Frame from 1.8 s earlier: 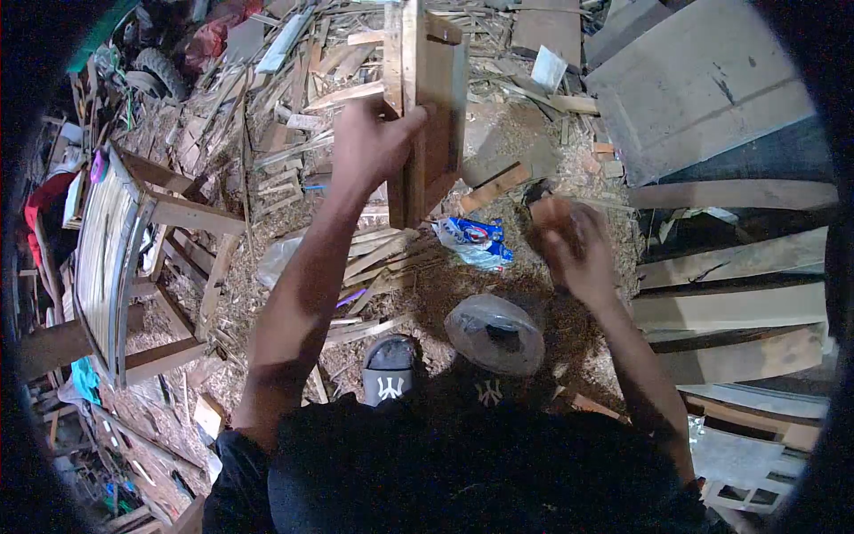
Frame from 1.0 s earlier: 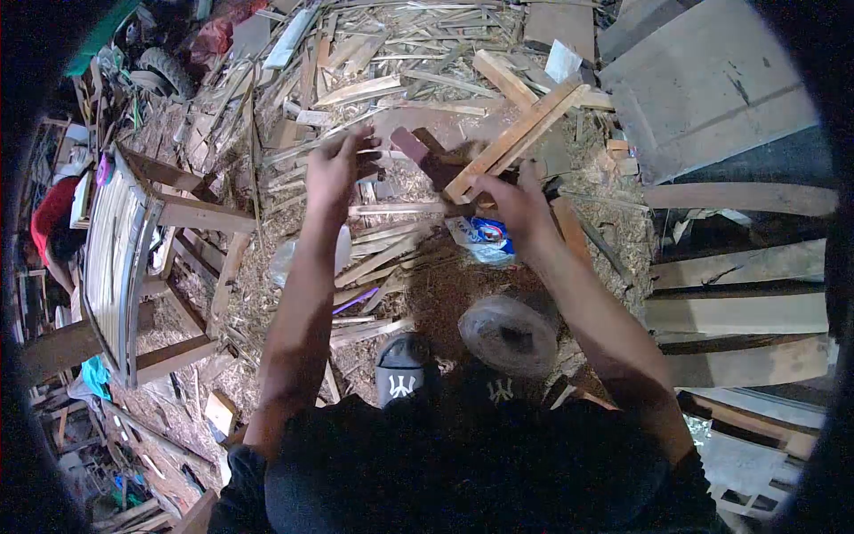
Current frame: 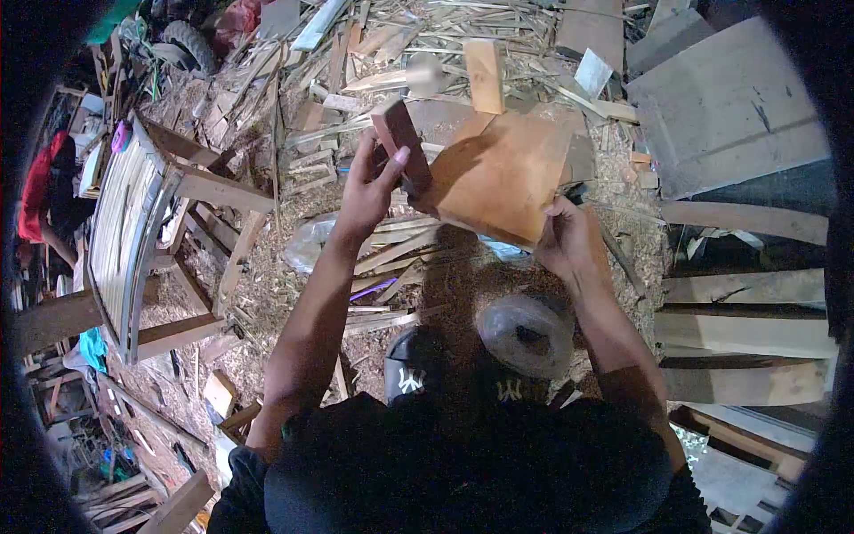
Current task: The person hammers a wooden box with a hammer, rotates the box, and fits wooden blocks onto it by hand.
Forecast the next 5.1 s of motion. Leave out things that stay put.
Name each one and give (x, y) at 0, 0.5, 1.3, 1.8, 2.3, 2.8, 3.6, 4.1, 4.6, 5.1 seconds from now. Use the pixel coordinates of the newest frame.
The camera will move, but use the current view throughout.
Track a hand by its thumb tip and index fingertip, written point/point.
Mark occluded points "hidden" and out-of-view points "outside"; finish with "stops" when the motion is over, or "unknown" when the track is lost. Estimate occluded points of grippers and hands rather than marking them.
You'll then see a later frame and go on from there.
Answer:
wooden box frame with legs: (496, 174) (507, 186) (516, 185) (524, 160) (480, 180) (433, 180) (312, 218) (201, 317) (173, 298) (171, 287)
left hand: (405, 150)/(395, 123) (433, 202)/(424, 202) (459, 246)/(456, 183) (481, 184)/(459, 125) (441, 92)/(420, 99) (374, 146)/(354, 134) (235, 253)/(249, 254) (180, 374)/(195, 350) (155, 354)/(170, 332) (151, 345)/(168, 322)
right hand: (548, 204)/(519, 185) (540, 202)/(521, 201) (552, 196)/(552, 180) (615, 148)/(562, 159) (533, 205)/(537, 173) (493, 191)/(491, 169) (398, 171)/(395, 175) (178, 224)/(200, 254) (145, 215)/(157, 239) (327, 173)/(329, 190)

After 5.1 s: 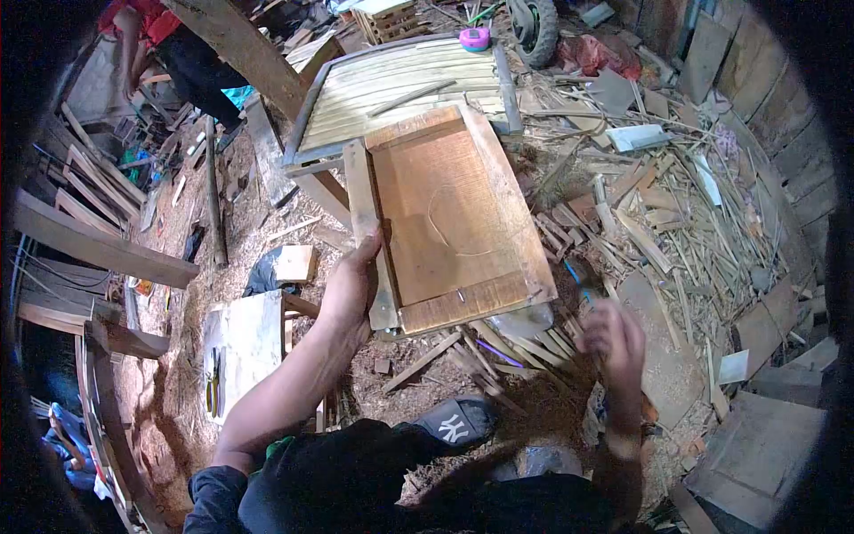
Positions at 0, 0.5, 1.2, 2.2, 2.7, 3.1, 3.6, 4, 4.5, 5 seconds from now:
wooden box frame with legs: (444, 218) (441, 220) (428, 230) (387, 191) (398, 207) (442, 230) (444, 226) (434, 218) (419, 217) (422, 210)
orange wooden block: (625, 471) (625, 471) (643, 463) (623, 463) (626, 424) (604, 334) (597, 340) (620, 266) (493, 100) (488, 83)
left hand: (375, 224)/(398, 224) (372, 223)/(395, 224) (375, 229)/(383, 221) (346, 220)/(348, 200) (348, 217)/(343, 199) (381, 228)/(399, 227) (373, 227)/(395, 230) (370, 224)/(388, 229) (370, 230)/(345, 194) (362, 223)/(344, 193)
right hand: (613, 305)/(593, 305) (620, 427)/(629, 420) (632, 458)/(659, 448) (614, 493)/(641, 492) (622, 455)/(644, 448) (603, 362)/(614, 342) (600, 374)/(610, 355) (626, 301)/(647, 261) (518, 116)/(497, 60) (519, 95)/(492, 49)

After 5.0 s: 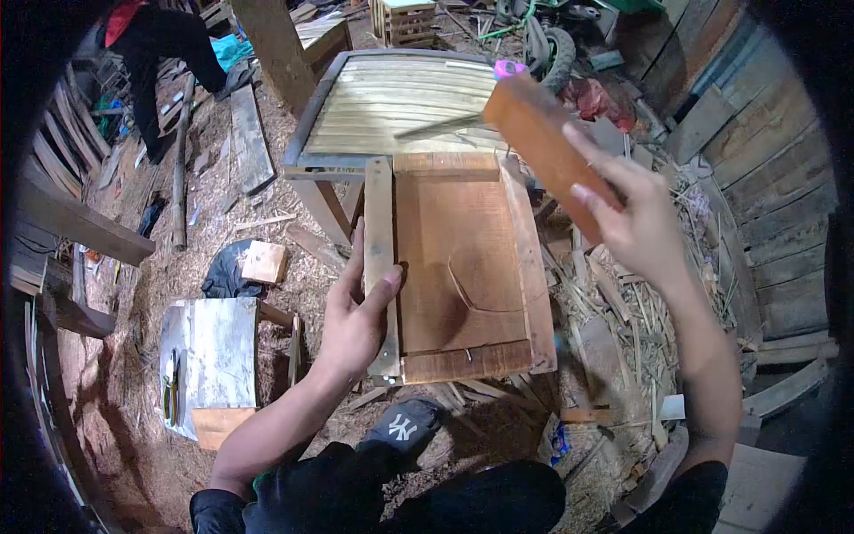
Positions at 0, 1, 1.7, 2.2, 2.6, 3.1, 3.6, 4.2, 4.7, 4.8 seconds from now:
wooden box frame with legs: (456, 264) (454, 269) (455, 270) (455, 272) (456, 271) (456, 272) (456, 274) (450, 316) (481, 350) (480, 339)
orange wooden block: (552, 155) (582, 121) (706, 86) (693, 90) (690, 75) (715, 84) (698, 100) (588, 284) (609, 382) (614, 392)
left hand: (396, 270)/(367, 224) (395, 274)/(369, 228) (397, 275)/(368, 229) (398, 275)/(371, 232) (399, 274)/(371, 231) (400, 272)/(372, 231) (398, 277)/(368, 236) (396, 324)/(380, 265) (432, 337)/(443, 313) (430, 327)/(443, 314)
right hand: (585, 185)/(576, 130) (607, 141)/(607, 87) (710, 72)/(753, 54) (683, 92)/(708, 68) (687, 75)/(701, 36) (694, 64)/(707, 38) (687, 89)/(712, 63) (596, 295)/(588, 280) (611, 387)/(602, 381) (615, 397)/(607, 393)

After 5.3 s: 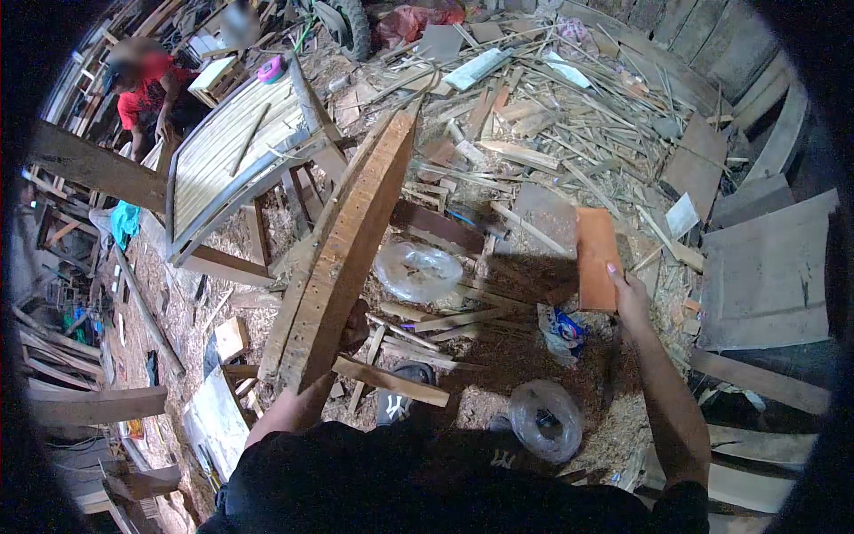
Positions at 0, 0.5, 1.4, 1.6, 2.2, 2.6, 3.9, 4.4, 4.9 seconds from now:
wooden box frame with legs: (342, 251) (345, 256) (401, 290) (403, 288) (409, 296) (413, 300) stops
left hand: (332, 288)/(359, 279) (330, 285)/(358, 275) (351, 297)/(344, 266) (357, 293)/(345, 259) (363, 308)/(346, 266) (365, 314)/(346, 269) (367, 321)/(353, 278) stops
right hand: (610, 264)/(602, 271) (605, 268)/(600, 275) (600, 275)/(597, 277) (601, 278)/(601, 282) (570, 241)/(575, 226) (489, 232)/(484, 214) (480, 225)/(473, 234) (480, 225)/(471, 233) (482, 225)/(474, 240)

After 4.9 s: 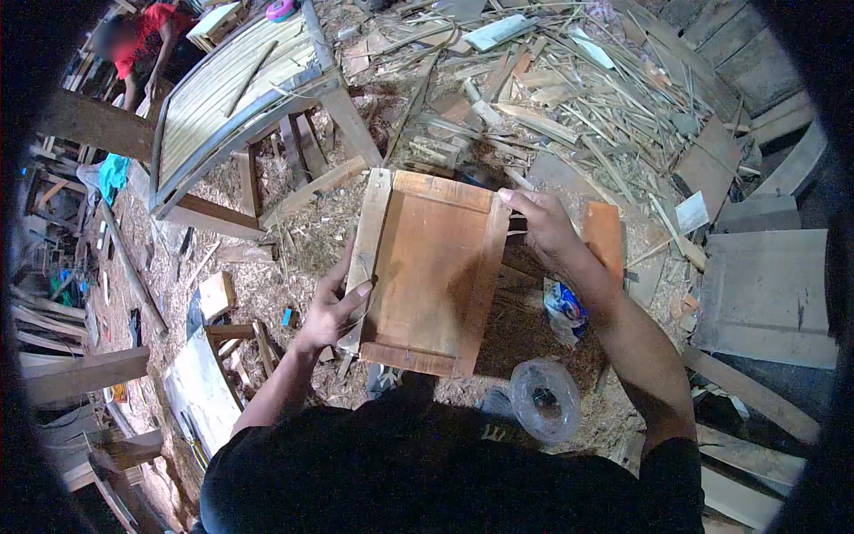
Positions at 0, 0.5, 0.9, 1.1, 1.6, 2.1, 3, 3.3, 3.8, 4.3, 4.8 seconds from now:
wooden box frame with legs: (426, 270) (427, 269) (427, 270) (428, 271) (426, 270) (435, 253) (505, 232) (518, 238) (493, 229) (514, 250) (521, 252)
orange wooden block: (603, 247) (603, 247) (603, 247) (603, 247) (603, 247) (603, 247) (603, 247) (600, 256) (610, 255) (603, 270) (600, 272)
hammer: hidden hidden hidden hidden hidden hidden (628, 308) (646, 304) stops
left hand: (370, 285)/(356, 235) (372, 283)/(359, 234) (371, 283)/(354, 233) (374, 287)/(354, 232) (370, 285)/(359, 237) (381, 258)/(366, 210) (455, 210)/(454, 173) (470, 213)/(465, 174) (456, 213)/(439, 209) (485, 222)/(476, 211) (498, 230)/(481, 213)
right hand: (505, 189)/(494, 205) (507, 188)/(491, 200) (508, 193)/(495, 199) (506, 191)/(494, 199) (510, 197)/(500, 192) (598, 245)/(582, 241) (617, 327)/(621, 321) (594, 292)/(637, 273) (611, 284)/(629, 263) (609, 288)/(601, 269) (608, 291)/(605, 275)

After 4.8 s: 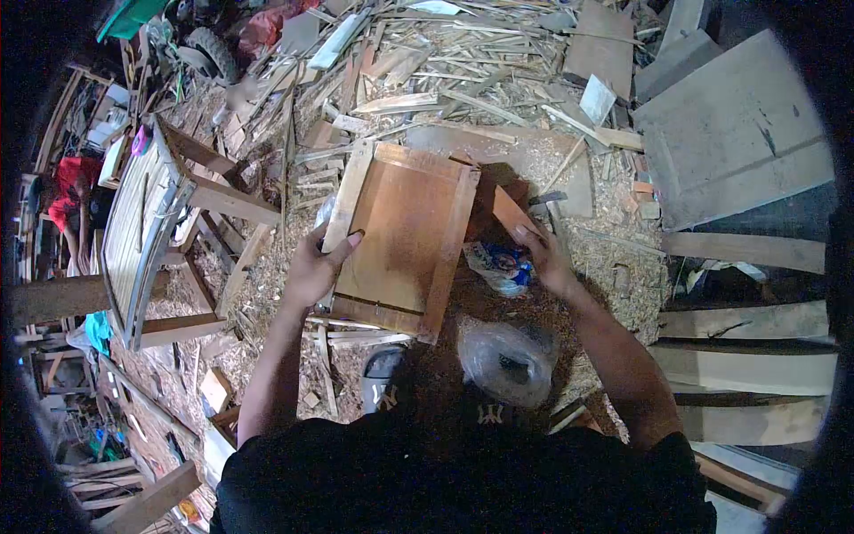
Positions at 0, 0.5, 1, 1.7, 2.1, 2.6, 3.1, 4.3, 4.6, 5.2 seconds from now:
orange wooden block: (510, 211) (511, 212) (518, 219) (511, 212) (511, 212) (517, 209) (511, 180) (509, 200) stops
hammer: (555, 224) (555, 224) (555, 224) (559, 237) (561, 234) (561, 185) (533, 137) (538, 177) (536, 177) (562, 203)
left hand: (358, 232)/(348, 223) (344, 228)/(343, 220) (353, 226)/(347, 219) (358, 225)/(337, 196) (367, 243)/(345, 199) (365, 250)/(348, 203) (360, 249)/(343, 201) (367, 250)/(350, 204) (371, 240)/(352, 199) (362, 225)/(350, 195)
right hand: (518, 226)/(515, 211) (518, 226)/(513, 218) (518, 228)/(514, 217) (570, 264)/(587, 253) (565, 264)/(569, 260) (529, 227)/(542, 216) (531, 183)/(538, 169) (520, 221)/(530, 207) (521, 220)/(531, 204) (559, 247)/(555, 232)

